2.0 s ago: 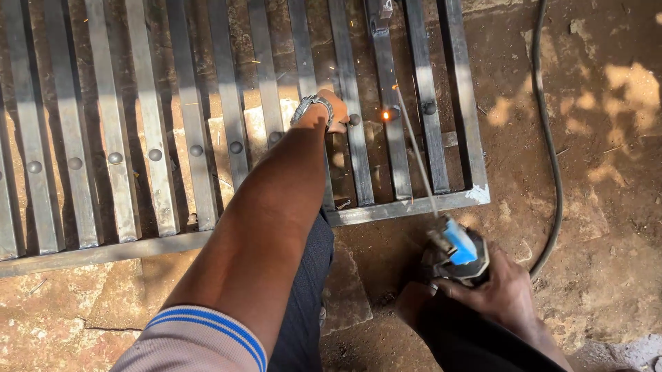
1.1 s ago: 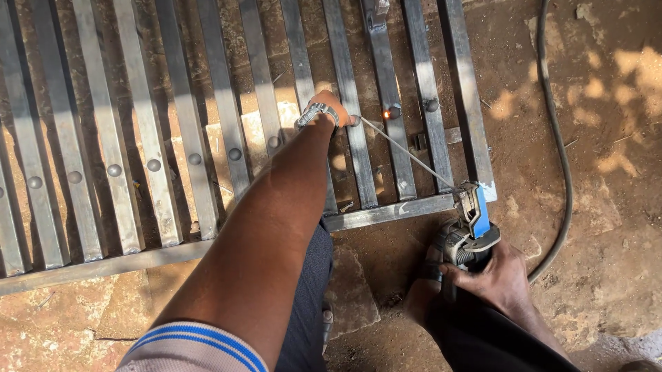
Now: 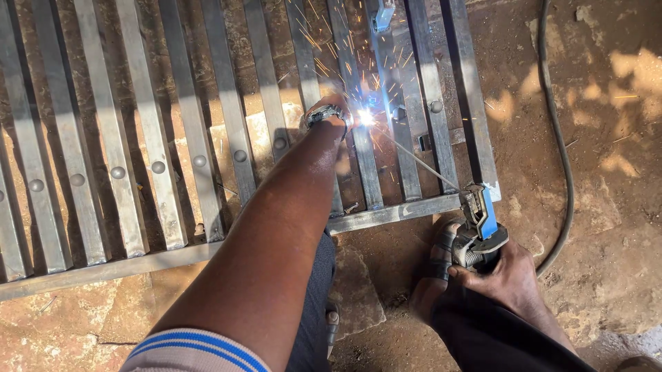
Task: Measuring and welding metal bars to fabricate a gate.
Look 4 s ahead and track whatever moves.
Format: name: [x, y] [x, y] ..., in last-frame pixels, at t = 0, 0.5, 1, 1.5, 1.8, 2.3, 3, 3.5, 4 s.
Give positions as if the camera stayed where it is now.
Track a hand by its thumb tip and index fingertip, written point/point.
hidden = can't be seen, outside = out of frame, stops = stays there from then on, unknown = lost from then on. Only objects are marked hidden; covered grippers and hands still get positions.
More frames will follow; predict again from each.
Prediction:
welding electrode holder with rod: [483, 227] [483, 227] [519, 225] [434, 240] [408, 264] [403, 253] [401, 257] stops
left hand: [361, 122]/[342, 109] [353, 122]/[341, 111] [363, 123]/[337, 113] [348, 110]/[337, 100] outside [334, 0]/[322, 2] stops
right hand: [456, 273]/[479, 239] [457, 273]/[481, 238] [478, 264]/[505, 235] [447, 277]/[459, 214] [427, 296]/[417, 242] [414, 286]/[413, 240] [413, 287]/[415, 238] [420, 292]/[415, 239] [411, 293]/[406, 238]

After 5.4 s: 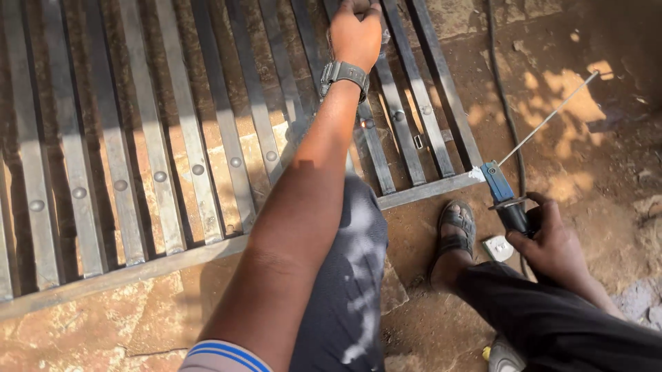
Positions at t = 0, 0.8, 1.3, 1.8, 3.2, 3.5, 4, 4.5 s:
welding electrode holder with rod: [508, 205] [414, 250] [423, 279] stops
tape measure: [498, 248] [498, 248] [519, 241] [541, 234] [385, 280] [381, 279] stops
right hand: [512, 235]/[534, 195] [445, 272]/[465, 250] [476, 257]/[496, 239] [517, 234]/[544, 230] [381, 281]/[385, 268] [379, 276]/[382, 264] [376, 274]/[377, 263] [373, 276]/[376, 264]

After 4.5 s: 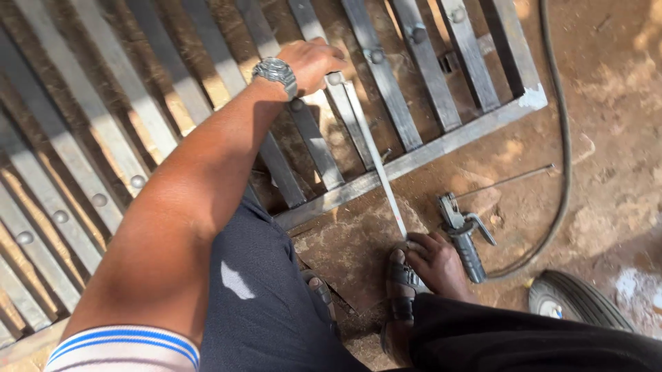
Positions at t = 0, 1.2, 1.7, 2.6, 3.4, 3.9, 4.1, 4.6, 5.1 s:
tape measure: [414, 248] [376, 280] [373, 274] [389, 274] [327, 289] [343, 308] [341, 307] [345, 297] [338, 287]
left hand: [320, 77]/[344, 69] [289, 109]/[304, 100] [290, 104]/[298, 101] [288, 103]/[298, 101] [230, 136]/[260, 122] [236, 144]/[250, 141] [241, 143]/[252, 139] [252, 140]/[246, 142] [240, 131]/[244, 131]
right hand: [408, 254]/[409, 237] [370, 284]/[370, 265] [366, 279]/[368, 260] [385, 280]/[383, 263] [328, 276]/[329, 262] [340, 312]/[346, 293] [338, 310]/[345, 290] [338, 300]/[344, 281] [330, 291]/[336, 272]

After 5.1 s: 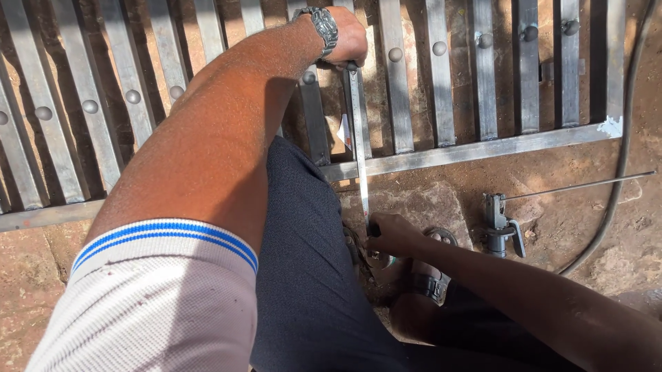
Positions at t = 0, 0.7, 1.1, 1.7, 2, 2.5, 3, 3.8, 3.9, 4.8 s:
tape measure: [379, 242] [375, 243] [376, 243] [365, 249] [348, 232] [336, 236] [334, 240] [335, 235] stops
left hand: [341, 62]/[344, 64] [342, 59]/[344, 60] [338, 59]/[341, 61] [345, 60]/[349, 61] [317, 46]/[338, 43] [289, 79]/[298, 73] [295, 79]/[303, 72] [294, 64]/[300, 64] stops
right hand: [366, 246]/[373, 232] [363, 243]/[373, 230] [364, 243]/[373, 230] [359, 256]/[366, 243] [332, 237]/[339, 222] [312, 249]/[331, 238] [313, 249]/[331, 243] [318, 242]/[335, 236] stops

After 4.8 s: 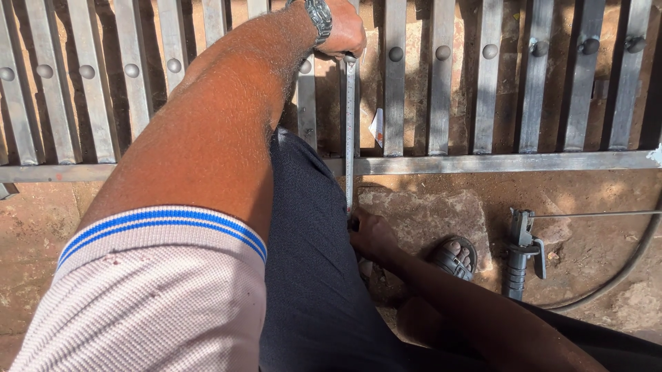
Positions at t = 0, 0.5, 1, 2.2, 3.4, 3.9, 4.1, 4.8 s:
tape measure: [354, 224] [354, 231] hidden hidden hidden [318, 108] [307, 113] [277, 282]
left hand: [337, 51]/[340, 49] [340, 56]/[346, 53] [302, 36]/[323, 31] [292, 63]/[301, 54] [294, 53]/[305, 49] [321, 27]/[317, 7] [294, 83]/[303, 72] [261, 269]/[268, 270]
right hand: [342, 231]/[354, 226] [335, 235]/[350, 224] [328, 241]/[335, 243] [309, 240]/[320, 223] [310, 243]/[317, 237] [311, 94]/[328, 82] [291, 84]/[306, 81] [266, 73]/[243, 63]

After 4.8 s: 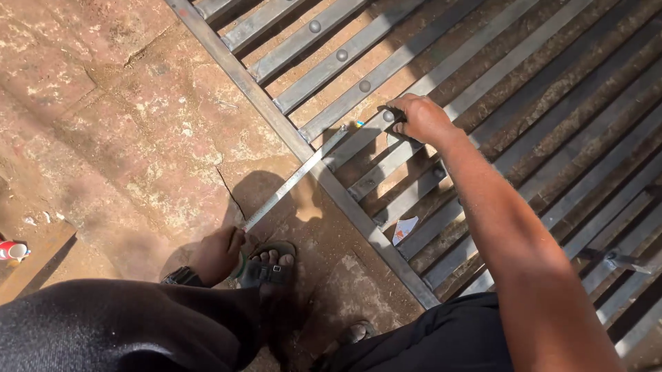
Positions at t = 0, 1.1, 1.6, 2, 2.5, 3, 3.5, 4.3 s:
tape measure: [237, 254] [274, 220] [278, 225] [281, 225] [256, 204] [253, 194] stops
left hand: [239, 232]/[238, 238] [283, 202]/[272, 209] [287, 204]/[277, 213] [287, 205]/[279, 212] [262, 182]/[257, 191] [258, 173]/[252, 185] stops
right hand: [395, 129]/[390, 108] [387, 128]/[383, 111] [389, 128]/[384, 110] [390, 127]/[386, 109] [390, 110]/[391, 75] [362, 91]/[360, 75] stops

